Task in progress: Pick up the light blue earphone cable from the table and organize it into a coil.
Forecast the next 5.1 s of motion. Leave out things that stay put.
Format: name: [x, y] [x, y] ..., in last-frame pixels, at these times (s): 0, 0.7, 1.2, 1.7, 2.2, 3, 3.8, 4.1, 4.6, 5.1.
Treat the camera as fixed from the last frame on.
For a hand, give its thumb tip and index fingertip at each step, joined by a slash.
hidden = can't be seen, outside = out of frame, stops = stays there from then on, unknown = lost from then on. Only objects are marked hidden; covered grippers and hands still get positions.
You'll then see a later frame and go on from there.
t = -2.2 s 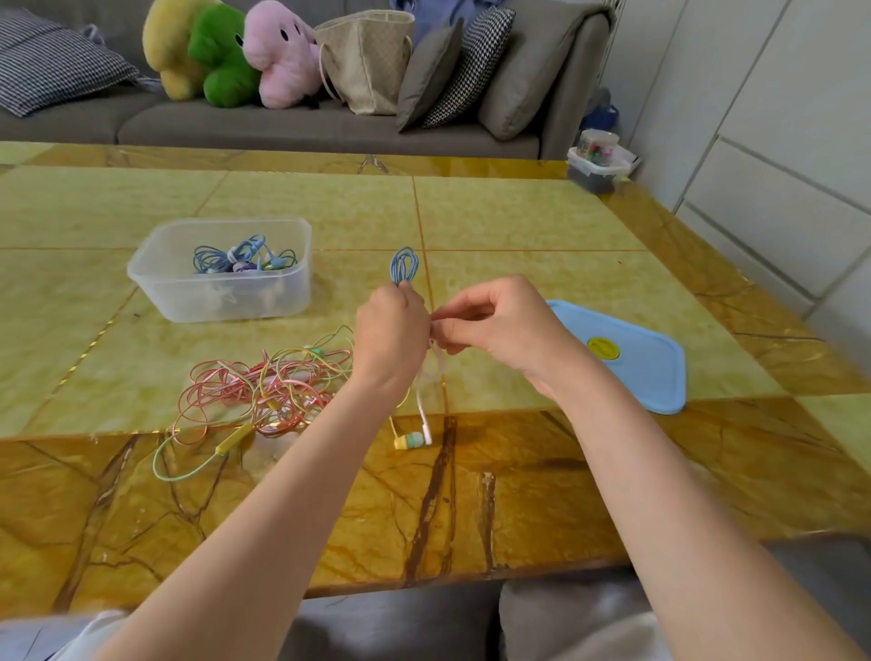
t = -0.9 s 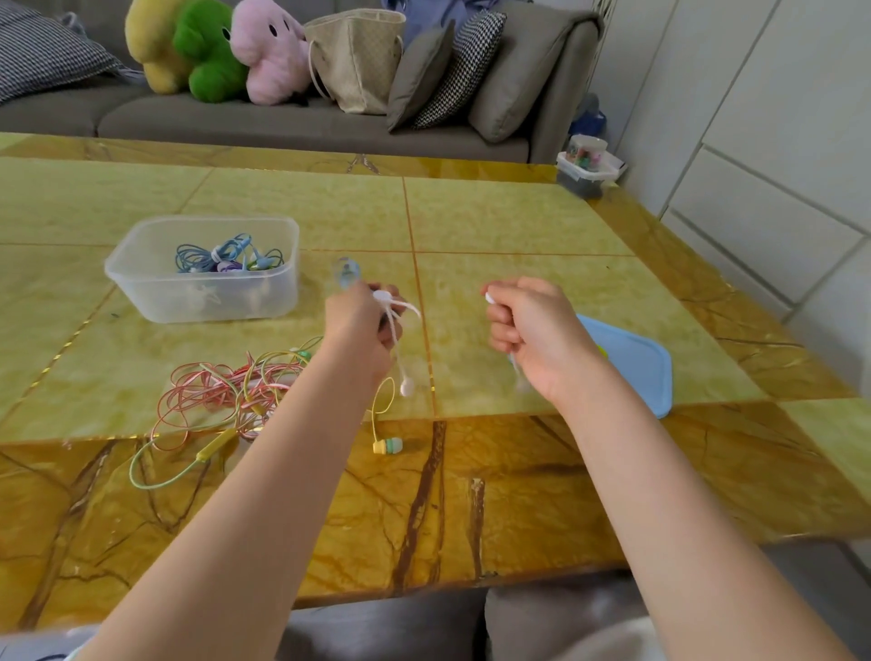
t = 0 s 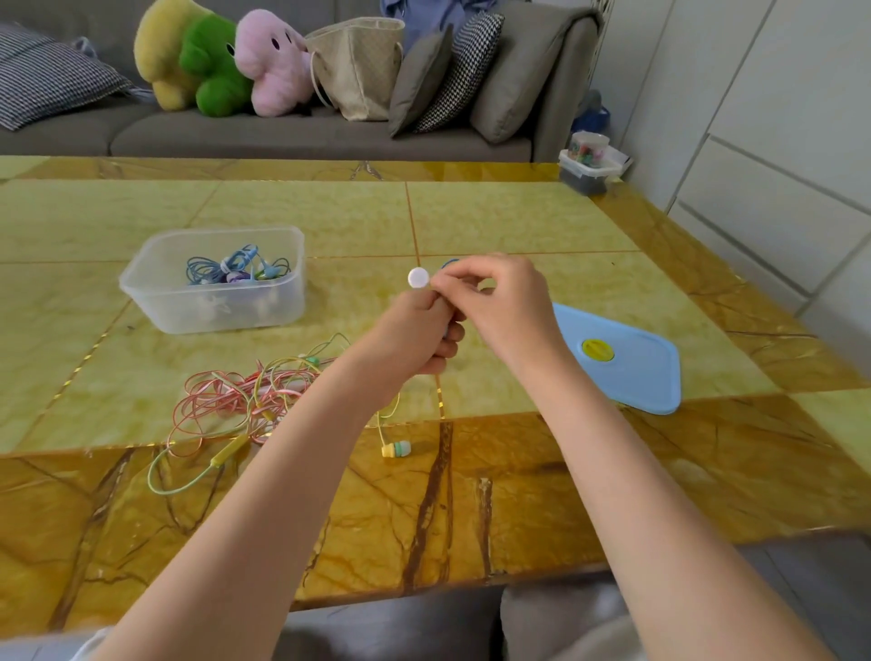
light blue earphone cable: [450, 267] [398, 298] [386, 266] [439, 337] [436, 357] [406, 276] [416, 277] [416, 297] [415, 306] [424, 279]
white magnetic cable tie: [421, 279] [386, 291] [383, 272] [432, 340] [428, 334] [403, 266] [410, 274] [407, 287] [414, 301] [427, 279]
left hand: [451, 299]/[470, 318] [397, 276]/[420, 308] [375, 260]/[381, 279] [434, 321]/[437, 336] [434, 340]/[423, 361] [402, 263]/[390, 280] [405, 254]/[421, 273] [403, 280]/[418, 302] [412, 290]/[424, 308] [409, 284]/[423, 280]
right hand: [433, 277]/[426, 282] [403, 296]/[392, 286] [409, 301]/[410, 292] [436, 318]/[434, 308] [424, 319]/[422, 318] [425, 285]/[423, 274] [422, 287]/[417, 270] [431, 301]/[424, 272] [416, 308]/[410, 274] [429, 289]/[433, 285]

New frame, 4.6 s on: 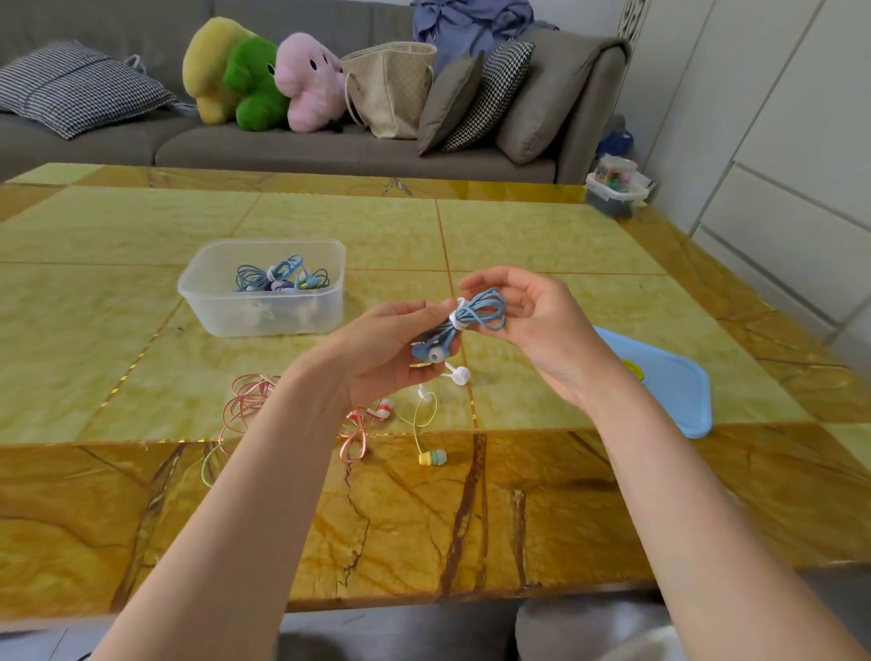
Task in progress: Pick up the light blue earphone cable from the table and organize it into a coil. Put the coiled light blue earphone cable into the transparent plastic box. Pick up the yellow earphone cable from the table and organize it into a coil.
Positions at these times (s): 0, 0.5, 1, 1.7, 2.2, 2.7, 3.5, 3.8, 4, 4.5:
light blue earphone cable: [460, 320] [466, 296] [446, 313] [390, 290] [295, 239] [269, 276] stops
white magnetic cable tie: [459, 316] [469, 296] [457, 313] [407, 292] [301, 238] [269, 273] stops
white magnetic cable tie: [446, 373] [446, 373] [446, 373] [446, 373] [446, 373] [446, 373] [451, 365] [449, 358] [477, 355] [477, 355]
yellow earphone cable: [421, 420] [421, 420] [421, 420] [421, 420] [421, 420] [421, 420] [383, 419] [373, 417] [323, 404] [272, 422]
pink earphone cable: [253, 403] [253, 403] [253, 403] [253, 403] [253, 403] [253, 403] [275, 410] [308, 418] [326, 404] [295, 425]
left hand: [459, 306]/[468, 323] [453, 299]/[465, 296] [458, 298]/[446, 304] [400, 286]/[393, 290] [271, 294]/[280, 283] [329, 309]/[345, 307] [380, 410]/[400, 398] [381, 376]/[400, 362] [349, 332]/[362, 325] [289, 362]/[314, 375]
right hand: [460, 323]/[458, 290] [472, 305]/[476, 302] [455, 318]/[453, 308] [397, 298]/[403, 286] [302, 242]/[305, 235] [381, 296]/[359, 308] [454, 366]/[442, 360] [389, 370]/[403, 366] [422, 393]/[414, 395] [363, 318]/[346, 308]

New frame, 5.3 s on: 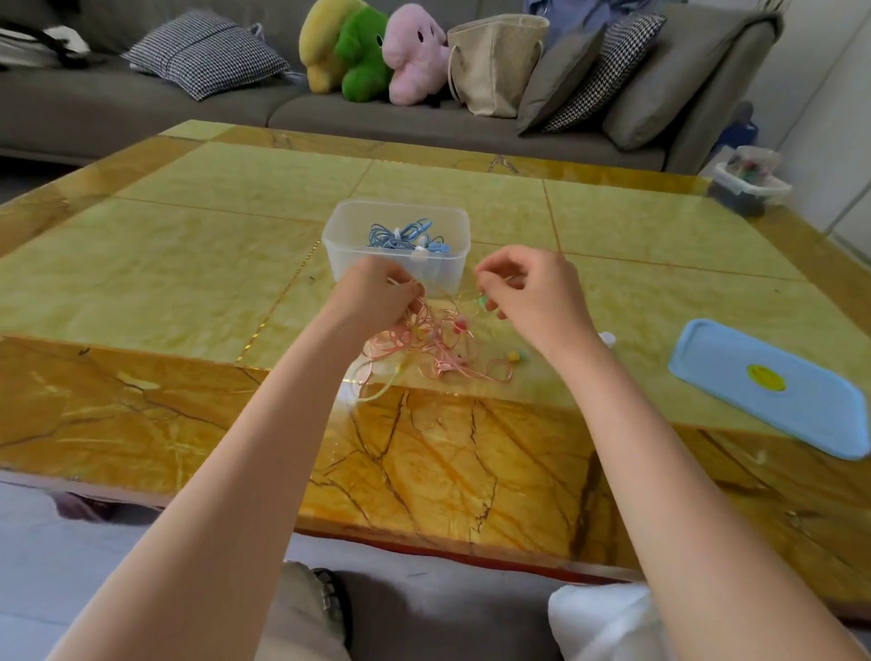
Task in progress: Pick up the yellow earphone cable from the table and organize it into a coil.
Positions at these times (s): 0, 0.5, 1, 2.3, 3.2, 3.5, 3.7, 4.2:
yellow earphone cable: [429, 327] [432, 275] [514, 223] [521, 315] [596, 283] [604, 267] [618, 241] [507, 296]
pink earphone cable: [425, 341] [416, 327] [474, 342] [426, 364] [395, 336] [393, 339] [413, 354] [405, 362]
left hand: [416, 288]/[419, 298] [387, 260]/[390, 266] [506, 274]/[500, 247] [471, 288]/[468, 289] [437, 243]/[453, 264] [401, 279]/[432, 272] [407, 321]/[447, 315] [465, 352]/[465, 349]
right hand: [481, 273]/[470, 268] [474, 262]/[458, 262] [543, 188]/[527, 183] [493, 264]/[497, 315] [620, 264]/[644, 274] [651, 230]/[643, 218] [657, 190]/[634, 162] [478, 352]/[473, 228]

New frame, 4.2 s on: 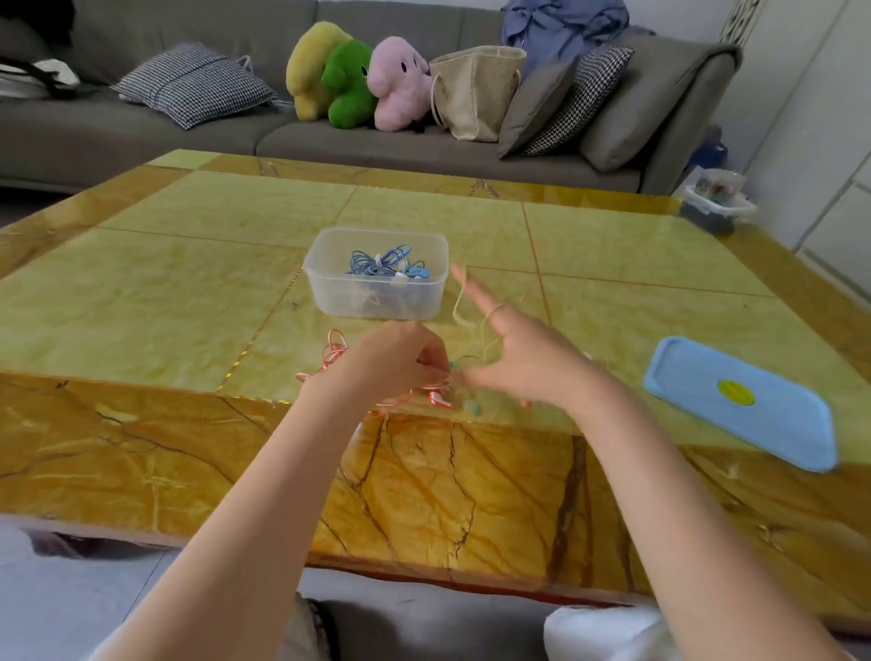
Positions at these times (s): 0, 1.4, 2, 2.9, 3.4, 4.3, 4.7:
yellow earphone cable: [476, 324] [594, 263] [576, 310] [511, 332] [519, 334] [553, 327] [547, 321]
pink earphone cable: [388, 386] [400, 350] [394, 352] [397, 336] [408, 335] [394, 393] [418, 381]
left hand: [444, 375]/[445, 372] [387, 295]/[409, 340] [415, 289]/[443, 299] [387, 258]/[445, 307] [394, 245]/[459, 315] [414, 330]/[399, 294] [504, 306]/[508, 318]
right hand: [455, 376]/[446, 257] [615, 217]/[629, 173] [570, 237]/[551, 248] [491, 290]/[480, 316] [503, 293]/[490, 323] [511, 284]/[521, 311] [513, 317]/[510, 302]

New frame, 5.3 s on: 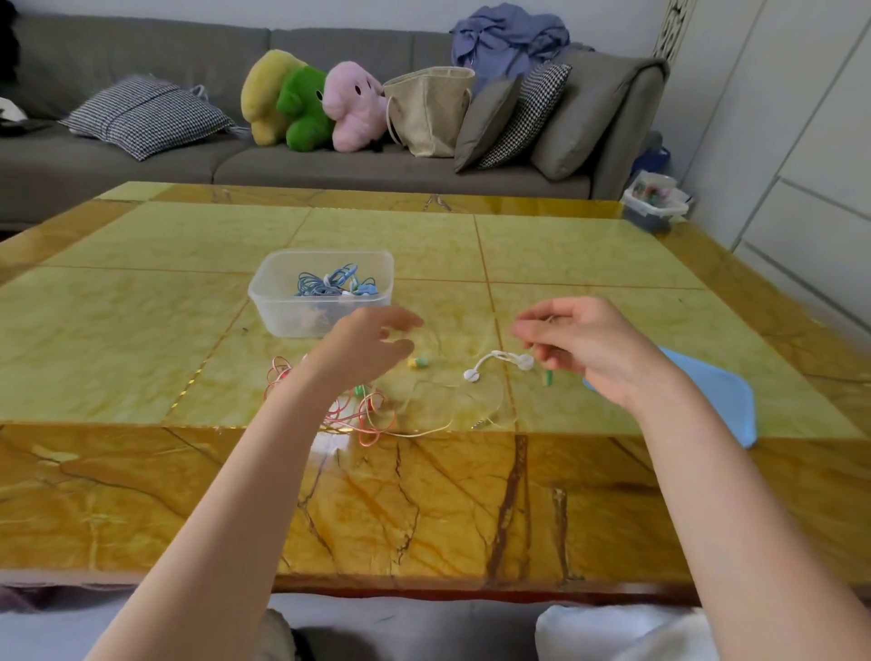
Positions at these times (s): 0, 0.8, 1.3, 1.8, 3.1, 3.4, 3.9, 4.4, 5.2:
yellow earphone cable: [504, 352] [495, 308] [476, 295] [497, 327] [496, 318] [495, 310] [507, 322] [510, 389] [458, 375]
left hand: [410, 337]/[423, 319] [470, 326]/[462, 346] [428, 296]/[426, 313] [493, 314]/[493, 319] [443, 319]/[444, 319] [436, 318]/[435, 321] [442, 276]/[444, 280] [435, 299]/[445, 296] [391, 298]/[402, 278]
right hand: [510, 331]/[514, 326] [565, 274]/[553, 271] [550, 314]/[561, 280] [478, 338]/[491, 315] [520, 278]/[506, 285] [565, 271]/[550, 277] [580, 318]/[577, 348] [594, 350]/[587, 361] [507, 360]/[492, 359]

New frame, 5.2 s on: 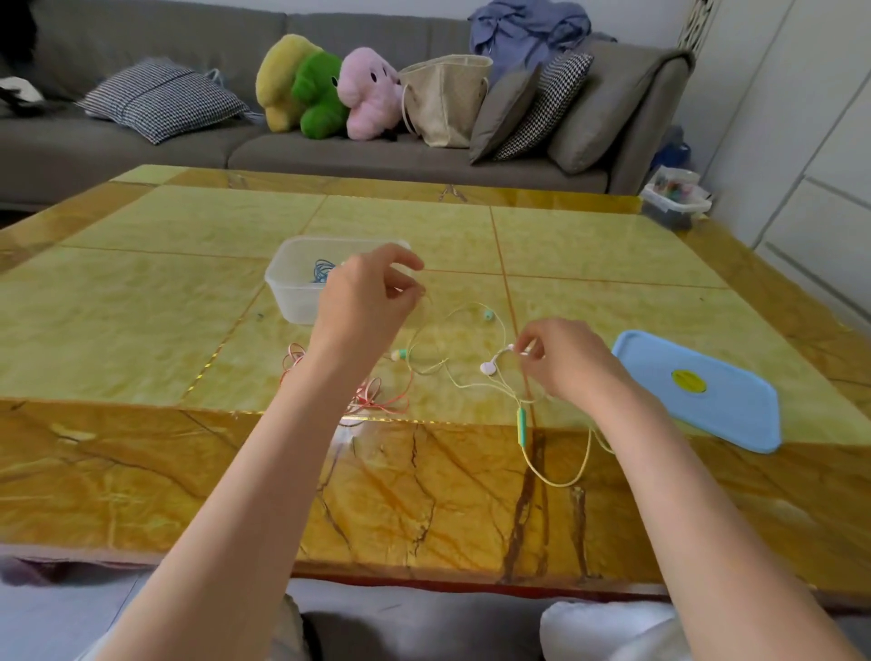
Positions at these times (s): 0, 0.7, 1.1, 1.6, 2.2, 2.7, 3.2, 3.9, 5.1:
yellow earphone cable: [476, 368] [476, 317] [488, 310] [473, 317] [481, 327] [490, 329] [456, 277] [471, 335] [490, 343]
left hand: [411, 287]/[423, 267] [423, 306]/[447, 304] [452, 301]/[471, 309] [492, 266]/[514, 276] [477, 292]/[500, 301] [505, 307]/[541, 320] [467, 266]/[478, 206] [484, 310]/[520, 331] [499, 302]/[540, 327]
right hand: [525, 354]/[510, 353] [508, 270]/[488, 289] [522, 265]/[514, 253] [492, 300]/[475, 309] [483, 308]/[473, 319] [515, 272]/[556, 314] [451, 313]/[442, 349] [483, 284]/[506, 307] [503, 275]/[527, 314]

